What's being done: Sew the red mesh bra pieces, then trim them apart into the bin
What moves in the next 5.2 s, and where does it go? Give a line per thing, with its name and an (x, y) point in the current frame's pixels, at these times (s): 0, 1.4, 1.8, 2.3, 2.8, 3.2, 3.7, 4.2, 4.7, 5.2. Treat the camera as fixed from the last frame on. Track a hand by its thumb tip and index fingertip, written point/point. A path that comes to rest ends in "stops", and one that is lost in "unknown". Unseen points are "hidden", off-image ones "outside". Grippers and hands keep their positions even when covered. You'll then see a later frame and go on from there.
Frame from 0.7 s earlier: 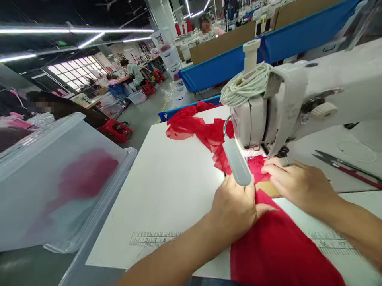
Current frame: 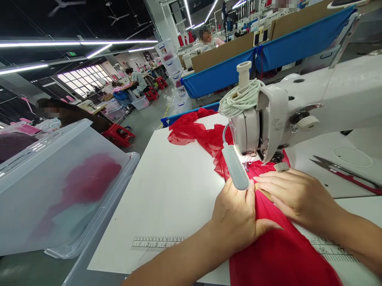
red mesh bra piece: (278, 242) (277, 239) (274, 237) (271, 234) (276, 234) (274, 236) (273, 249) (277, 255) (294, 249) outside
left hand: (295, 238)/(257, 188) (276, 216)/(251, 184) (249, 185)/(242, 187) (244, 178)/(244, 185) (264, 207)/(248, 190) (266, 207)/(250, 180) (252, 190)/(247, 188) (262, 242)/(258, 233) outside (283, 227)/(290, 231)
right hand: (274, 187)/(258, 187) (269, 181)/(256, 181) (270, 178)/(259, 184) (270, 180)/(259, 186) (272, 178)/(263, 187) (271, 178)/(264, 188) (288, 177)/(286, 186) (299, 212)/(299, 225) (287, 195)/(287, 200) (285, 244)/(263, 209)

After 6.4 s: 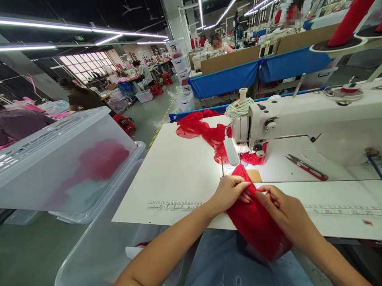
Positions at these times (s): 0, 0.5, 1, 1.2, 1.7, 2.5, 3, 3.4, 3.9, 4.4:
red mesh bra piece: (257, 218) (259, 211) (263, 216) (265, 212) (258, 199) (256, 194) (258, 194) (257, 192) (256, 191) (253, 188)
left hand: (257, 181)/(245, 192) (246, 189)/(244, 182) (256, 183)/(241, 195) (244, 176)/(231, 187) (240, 174)/(237, 178) (238, 177)/(240, 169) (239, 176)/(241, 167) (238, 174)/(241, 167) (237, 174)/(240, 167) (239, 172)/(238, 172)
right hand: (255, 192)/(255, 195) (270, 187)/(268, 182) (251, 177)/(239, 171) (251, 177)/(240, 171) (255, 175)/(241, 169) (260, 174)/(243, 168) (260, 173)/(244, 166) (258, 173)/(243, 166) (253, 169)/(244, 166) (251, 171)/(244, 165)

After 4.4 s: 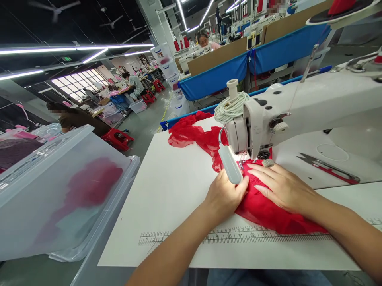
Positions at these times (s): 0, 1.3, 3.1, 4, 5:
red mesh bra piece: (266, 205) (271, 206) (270, 200) (266, 195) (262, 188)
left hand: (245, 185)/(244, 183) (268, 220)/(248, 181) (262, 212)/(249, 185) (265, 210)/(249, 178) unknown
right hand: (259, 181)/(249, 173) (272, 183)/(261, 187) unknown

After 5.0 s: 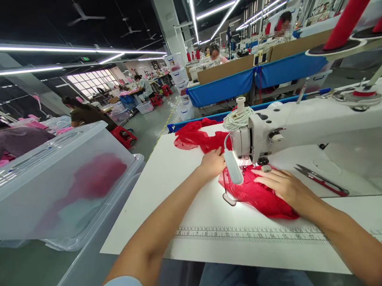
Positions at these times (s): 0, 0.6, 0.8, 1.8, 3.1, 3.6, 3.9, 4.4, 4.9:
red mesh bra piece: (260, 193) (260, 194) (259, 192) (257, 198) (254, 186) (256, 173) (263, 169) stops
bunch of red mesh pieces: hidden (184, 167) (183, 159) (186, 147) stops
right hand: (272, 183)/(254, 182) (272, 183)/(255, 181) (275, 183)/(255, 182) (266, 203)/(260, 209) (263, 186)/(261, 188) (273, 171)/(266, 170) (277, 162)/(278, 166) (284, 158)/(284, 167) (284, 161)/(286, 170)

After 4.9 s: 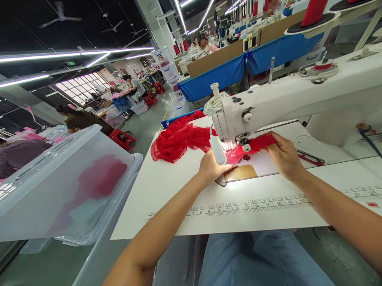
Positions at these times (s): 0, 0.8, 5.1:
red mesh bra piece: (246, 149) (246, 172) (239, 157)
left hand: (234, 165)/(224, 161) (229, 164)/(227, 172) (225, 165)/(220, 166)
right hand: (260, 140)/(264, 148) (253, 163)/(250, 170) (248, 155)/(247, 157)

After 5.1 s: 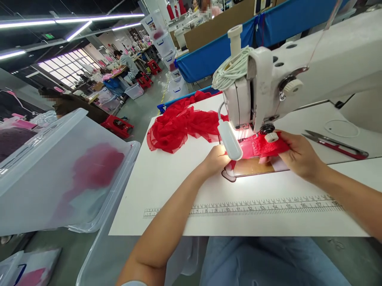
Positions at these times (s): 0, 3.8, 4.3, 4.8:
red mesh bra piece: (255, 149) (255, 169) (256, 170) (256, 149)
left hand: (235, 158)/(230, 159) (242, 174)/(243, 162) (243, 176)/(243, 158) (231, 152)/(227, 155)

